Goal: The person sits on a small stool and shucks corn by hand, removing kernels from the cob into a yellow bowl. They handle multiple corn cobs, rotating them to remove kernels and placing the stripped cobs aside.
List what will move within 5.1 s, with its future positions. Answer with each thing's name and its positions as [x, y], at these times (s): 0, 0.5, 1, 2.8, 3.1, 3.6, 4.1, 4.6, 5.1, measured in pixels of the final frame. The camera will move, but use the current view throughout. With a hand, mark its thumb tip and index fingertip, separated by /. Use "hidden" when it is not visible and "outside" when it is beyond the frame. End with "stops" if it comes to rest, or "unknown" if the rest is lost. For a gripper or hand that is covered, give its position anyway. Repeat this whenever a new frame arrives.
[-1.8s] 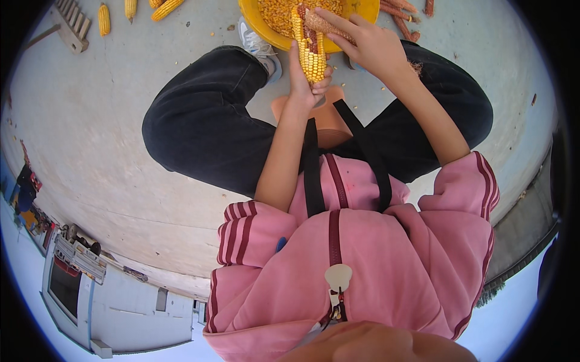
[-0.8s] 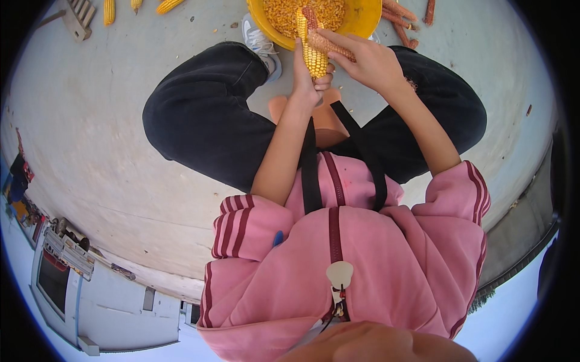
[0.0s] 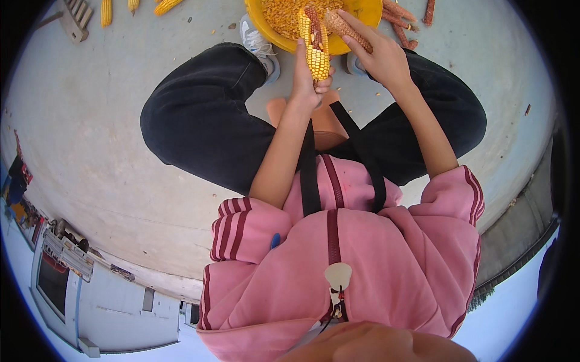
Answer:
bare tan corn cob: [351, 33] [345, 52] [337, 45] [336, 52] [340, 35] [329, 36] [329, 48] [340, 65] [354, 53]
right hand: [342, 45]/[335, 18] [342, 60]/[334, 33] [333, 51]/[327, 30] [330, 60]/[326, 37] [332, 43]/[328, 20] [321, 41]/[319, 22] [325, 54]/[318, 31] [338, 71]/[328, 48] [348, 59]/[342, 35]

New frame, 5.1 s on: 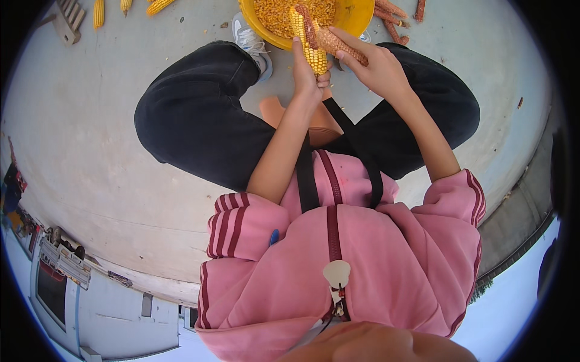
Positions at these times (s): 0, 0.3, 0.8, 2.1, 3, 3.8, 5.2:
bare tan corn cob: [344, 49] [333, 62] [328, 38] [330, 29] [330, 65] [329, 50] [351, 31]
left hand: [292, 38]/[323, 49] [291, 39]/[319, 50] [288, 34]/[318, 46] [288, 36]/[320, 51] [289, 38]/[318, 48] [291, 37]/[321, 48] [302, 45]/[325, 54]
right hand: [338, 55]/[333, 32] [331, 67]/[323, 44] [323, 41]/[319, 23] [328, 31]/[327, 12] [327, 71]/[321, 48] [324, 56]/[318, 31] [350, 32]/[349, 10]

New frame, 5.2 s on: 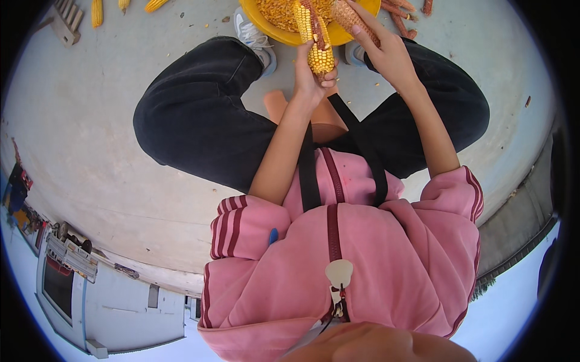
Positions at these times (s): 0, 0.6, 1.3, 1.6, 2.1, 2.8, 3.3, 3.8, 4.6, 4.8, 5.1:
partly shelled yellow corn ear: [314, 39] [315, 40] [314, 40] [309, 35] [305, 34] [305, 29] [302, 28] [302, 18] [305, 22] [309, 42] [309, 23]
bare tan corn cob: [357, 25] [356, 24] [348, 71] [339, 62] [336, 36] [331, 55] [324, 42] [317, 49] [322, 51] [312, 33] [321, 47]
left hand: [306, 39]/[330, 48] [311, 42]/[327, 48] [296, 41]/[326, 52] [292, 36]/[322, 47] [289, 33]/[319, 42] [292, 36]/[322, 50] [290, 35]/[320, 47] [284, 34]/[320, 39] [289, 34]/[321, 46] [291, 34]/[325, 47] [294, 36]/[327, 48]
right hand: [356, 26]/[355, 2] [356, 26]/[356, 4] [347, 76]/[337, 48] [340, 71]/[333, 44] [331, 42]/[328, 20] [325, 60]/[323, 34] [317, 48]/[318, 23] [315, 53]/[313, 31] [321, 49]/[318, 23] [309, 35]/[306, 10] [316, 53]/[313, 26]

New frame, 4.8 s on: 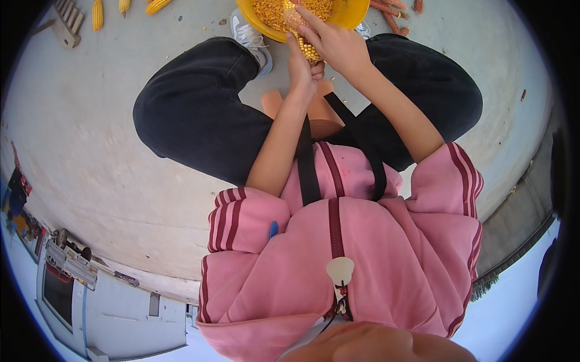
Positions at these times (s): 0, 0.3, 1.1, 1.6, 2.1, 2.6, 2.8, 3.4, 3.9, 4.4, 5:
partly shelled yellow corn ear: [303, 40] [303, 21] [308, 19] [307, 24] [312, 39] [311, 35] [308, 22] [313, 36] [312, 30] [312, 31] [313, 25]
bare tan corn cob: [305, 30] [313, 42] [305, 37] [309, 45] [315, 33] [308, 12] [306, 48] [320, 22] outside [356, 32] [352, 24]
left hand: [286, 33]/[318, 44] [289, 35]/[320, 45] [293, 38]/[322, 46] [294, 37]/[324, 48] [294, 34]/[325, 44] [293, 33]/[324, 44] [299, 38]/[321, 45] [297, 36]/[326, 46] [297, 34]/[325, 46] [297, 33]/[324, 46] [318, 43]/[303, 40]
right hand: [302, 32]/[299, 9] [309, 48]/[306, 23] [308, 45]/[302, 20] [317, 55]/[310, 28] [319, 37]/[312, 15] [308, 17]/outside [311, 52]/[308, 30] [324, 28]/[326, 9] [313, 5]/outside [358, 2]/[343, 14] outside/[336, 1]

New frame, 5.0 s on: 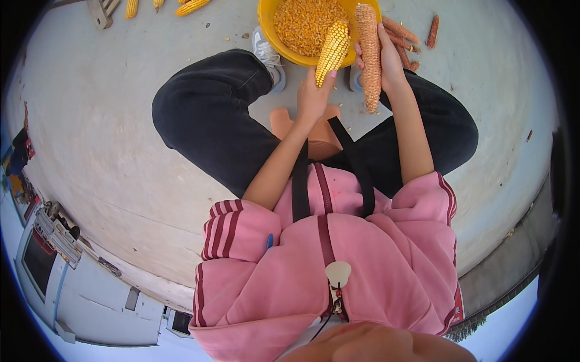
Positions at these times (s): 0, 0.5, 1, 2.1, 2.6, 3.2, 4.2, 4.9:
partly shelled yellow corn ear: [333, 52] [326, 44] [315, 42] [339, 66] [365, 59] [296, 86] [307, 85] [313, 86]
bare tan corn cob: [369, 57] [397, 50] [418, 57] [416, 24] stops
left hand: [335, 71]/[321, 66] [312, 63]/[293, 46] [307, 62]/[284, 47] [339, 82]/[343, 87] [331, 81]/[337, 78] [284, 73]/[301, 66] [291, 73]/[313, 75] [302, 71]/[322, 78]
right hand: [379, 25]/[358, 33] [413, 31]/[393, 28] [437, 54]/[422, 47] [352, 67]/[350, 60] [372, 45]/[361, 44] [304, 78]/[305, 63] [332, 44]/[332, 46] [336, 45]/[335, 43]

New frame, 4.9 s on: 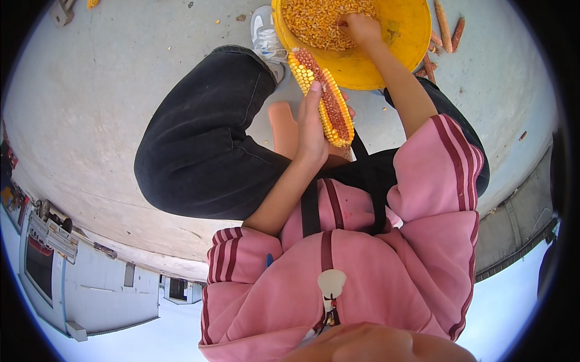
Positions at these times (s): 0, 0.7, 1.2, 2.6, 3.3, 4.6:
partly shelled yellow corn ear: [323, 98] [325, 98] [327, 99] [330, 97] [330, 97] [322, 62]
left hand: [311, 81]/[332, 86] [315, 82]/[335, 87] [318, 82]/[335, 86] [322, 84]/[338, 88] [318, 83]/[345, 93] [333, 53]/[322, 44]
right hand: [342, 28]/[341, 25] [342, 30]/[342, 26] [340, 29]/[339, 26] [341, 29]/[337, 26] [349, 26]/[339, 21] [462, 53]/[456, 49]

